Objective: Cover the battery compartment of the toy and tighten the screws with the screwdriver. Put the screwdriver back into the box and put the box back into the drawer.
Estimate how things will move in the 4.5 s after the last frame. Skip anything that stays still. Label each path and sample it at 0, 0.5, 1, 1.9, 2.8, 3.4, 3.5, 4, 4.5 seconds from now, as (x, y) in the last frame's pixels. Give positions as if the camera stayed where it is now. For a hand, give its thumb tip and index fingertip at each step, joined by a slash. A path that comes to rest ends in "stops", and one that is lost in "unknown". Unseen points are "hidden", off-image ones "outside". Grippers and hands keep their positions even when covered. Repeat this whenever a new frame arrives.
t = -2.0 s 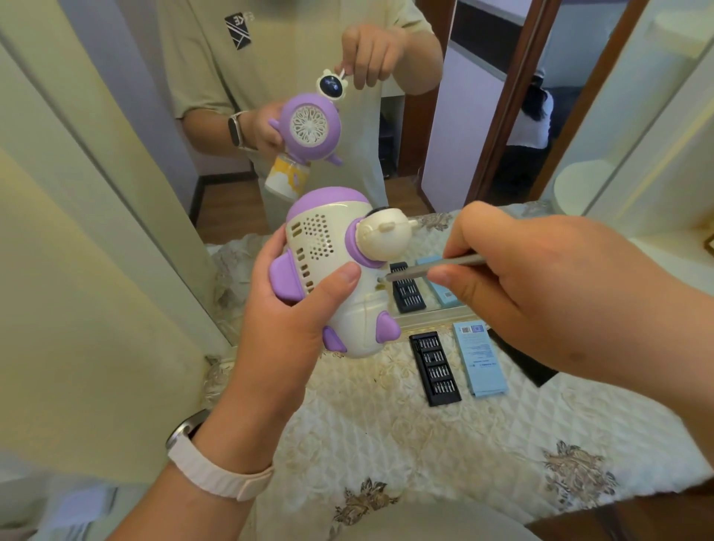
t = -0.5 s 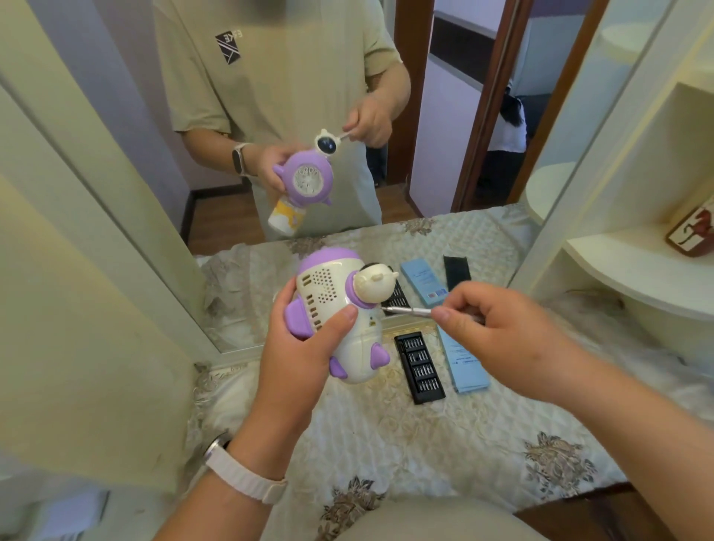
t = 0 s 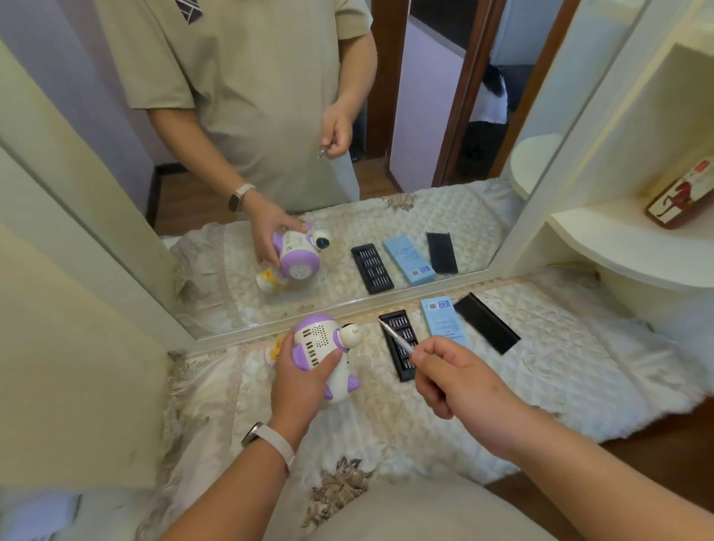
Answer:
white and purple toy: (322, 355) (324, 372) stops
silver screwdriver: (403, 342) (393, 338) (366, 350) (435, 355) (417, 349) (398, 339) (394, 340) stops
left hand: (339, 347)/(298, 325) (337, 370)/(308, 358) (343, 362)/(347, 355) (425, 369)/(435, 366) (421, 357)/(426, 358) (399, 341)/(398, 349) (398, 342)/(395, 351) (392, 347)/(392, 351) (392, 347)/(391, 351)
right hand: (416, 359)/(415, 369) (406, 354)/(405, 365) (378, 362)/(373, 374) (436, 350)/(432, 346) (437, 324)/(435, 326) (407, 331)/(405, 332) (403, 331)/(401, 333) (400, 333)/(405, 330) (404, 334)/(406, 323)

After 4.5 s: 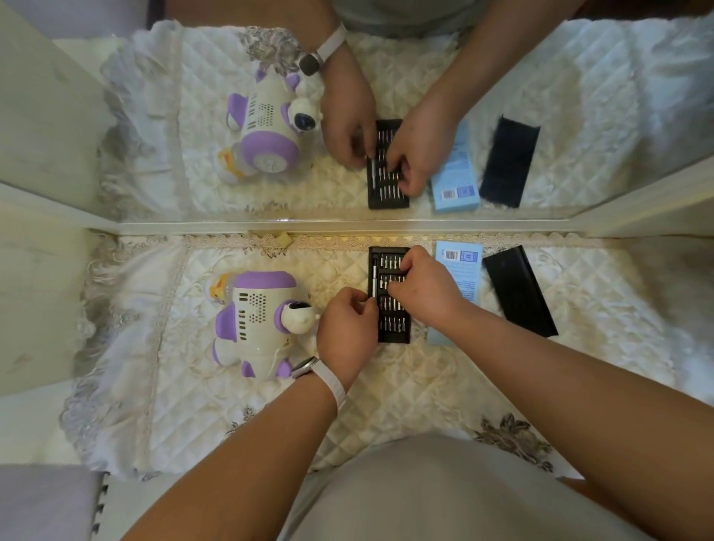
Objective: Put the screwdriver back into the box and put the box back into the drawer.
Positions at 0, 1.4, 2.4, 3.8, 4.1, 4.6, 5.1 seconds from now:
silver screwdriver: (374, 290) (408, 324) (454, 324) (414, 361) (399, 377) (359, 390) (368, 375)
black screwdriver bit tray: (389, 294) (427, 333) (478, 324) (435, 336) (417, 351) (380, 365) (388, 351)
black case sleeve: (520, 292) (519, 292) (588, 294) (524, 399) (508, 403) (488, 410) (491, 403)
left hand: (370, 296)/(368, 300) (424, 334)/(418, 319) (474, 322)/(475, 309) (441, 339)/(417, 348) (424, 355)/(401, 360) (388, 370)/(362, 372) (395, 359)/(376, 362)
right hand: (393, 284)/(402, 268) (522, 329)/(549, 311) (697, 318)/(590, 307) (571, 522)/(560, 424) (542, 510)/(549, 436) (519, 512)/(517, 440) (519, 501)/(514, 427)

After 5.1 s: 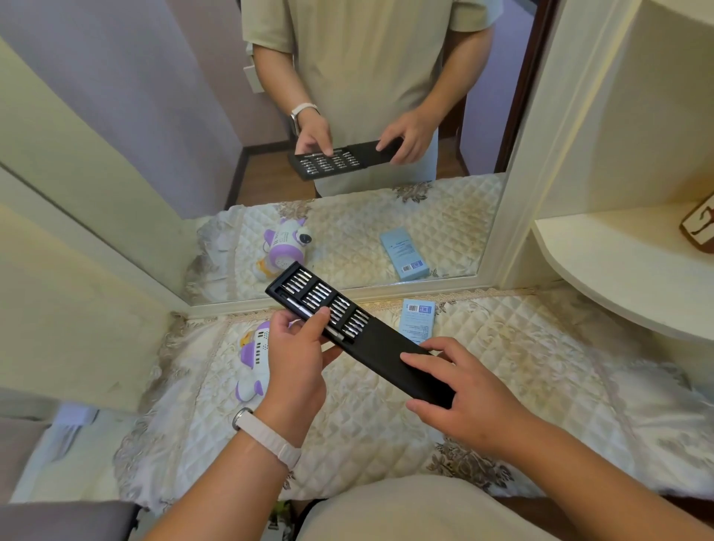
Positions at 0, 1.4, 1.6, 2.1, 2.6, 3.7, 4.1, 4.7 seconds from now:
silver screwdriver: (311, 316) (373, 337) (371, 341) hidden hidden hidden hidden hidden
black screwdriver bit tray: (321, 305) (374, 319) (369, 323) hidden hidden hidden hidden hidden
black case sleeve: (404, 363) (448, 327) (437, 324) (402, 332) (395, 332) (358, 347) (349, 350) (331, 366)
left hand: (326, 309)/(314, 307) (362, 304)/(356, 293) (370, 308)/(361, 299) (392, 319)/(376, 297) (397, 338)/(394, 314) (354, 345)/(352, 330) (348, 349)/(342, 332) (330, 369)/(325, 349)
right hand: (409, 401)/(400, 353) (462, 321)/(472, 309) (452, 316)/(464, 301) (422, 325)/(426, 306) (408, 338)/(415, 348) (395, 350)/(416, 331) (406, 347)/(425, 329) (424, 353)/(423, 339)

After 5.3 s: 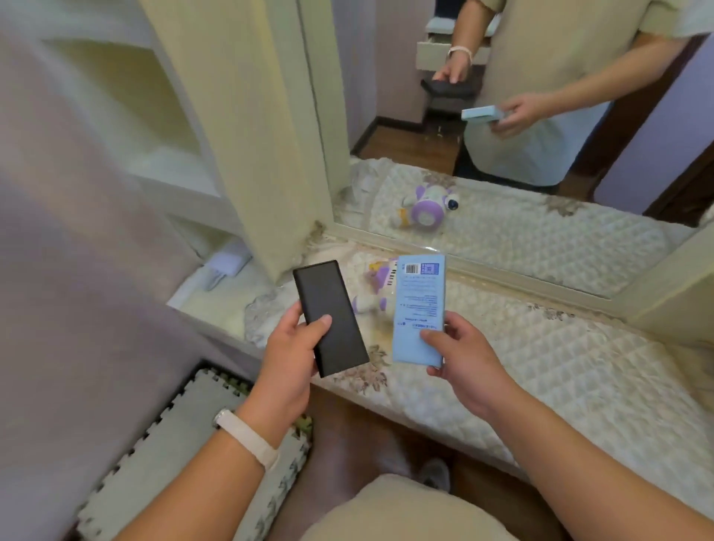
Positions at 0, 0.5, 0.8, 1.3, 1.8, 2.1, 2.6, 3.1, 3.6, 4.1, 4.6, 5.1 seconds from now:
black case sleeve: (331, 318) outside outside outside outside hidden hidden hidden hidden hidden hidden hidden
light blue cardboard box: (418, 309) outside outside outside hidden hidden hidden hidden hidden hidden hidden hidden
left hand: (329, 319)/(327, 295) (63, 492)/(58, 462) outside outside outside unknown
right hand: (424, 331)/(419, 316) (201, 429)/(189, 412) (111, 470)/(85, 461) outside outside outside unknown

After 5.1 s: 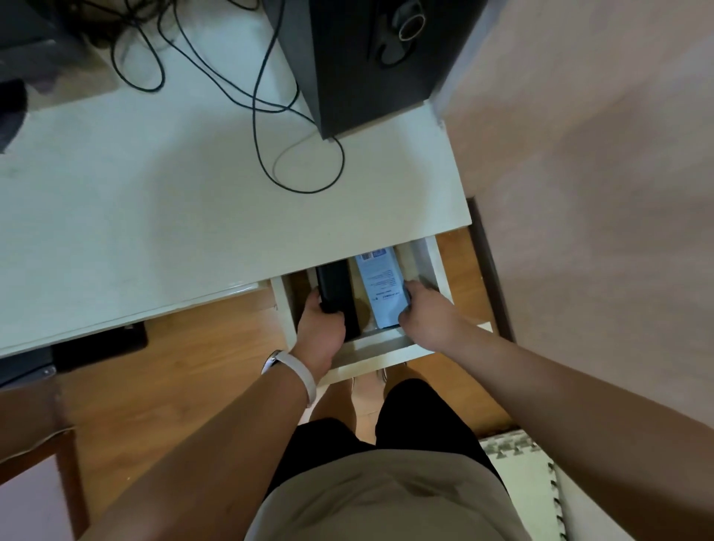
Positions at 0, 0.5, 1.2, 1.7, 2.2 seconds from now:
black case sleeve: (338, 299) (320, 310) (320, 310) (320, 310) hidden
white desk drawer: (366, 307) (366, 307) (366, 304) (362, 275) hidden
left hand: (335, 315)/(330, 283) (311, 356)/(314, 346) (296, 382)/(287, 370) (285, 321)/(267, 330) (272, 280)/(276, 298)
right hand: (404, 312)/(399, 290) (434, 343)/(441, 326) (450, 339)/(463, 316) (429, 285)/(457, 265) (426, 241)/(449, 234)

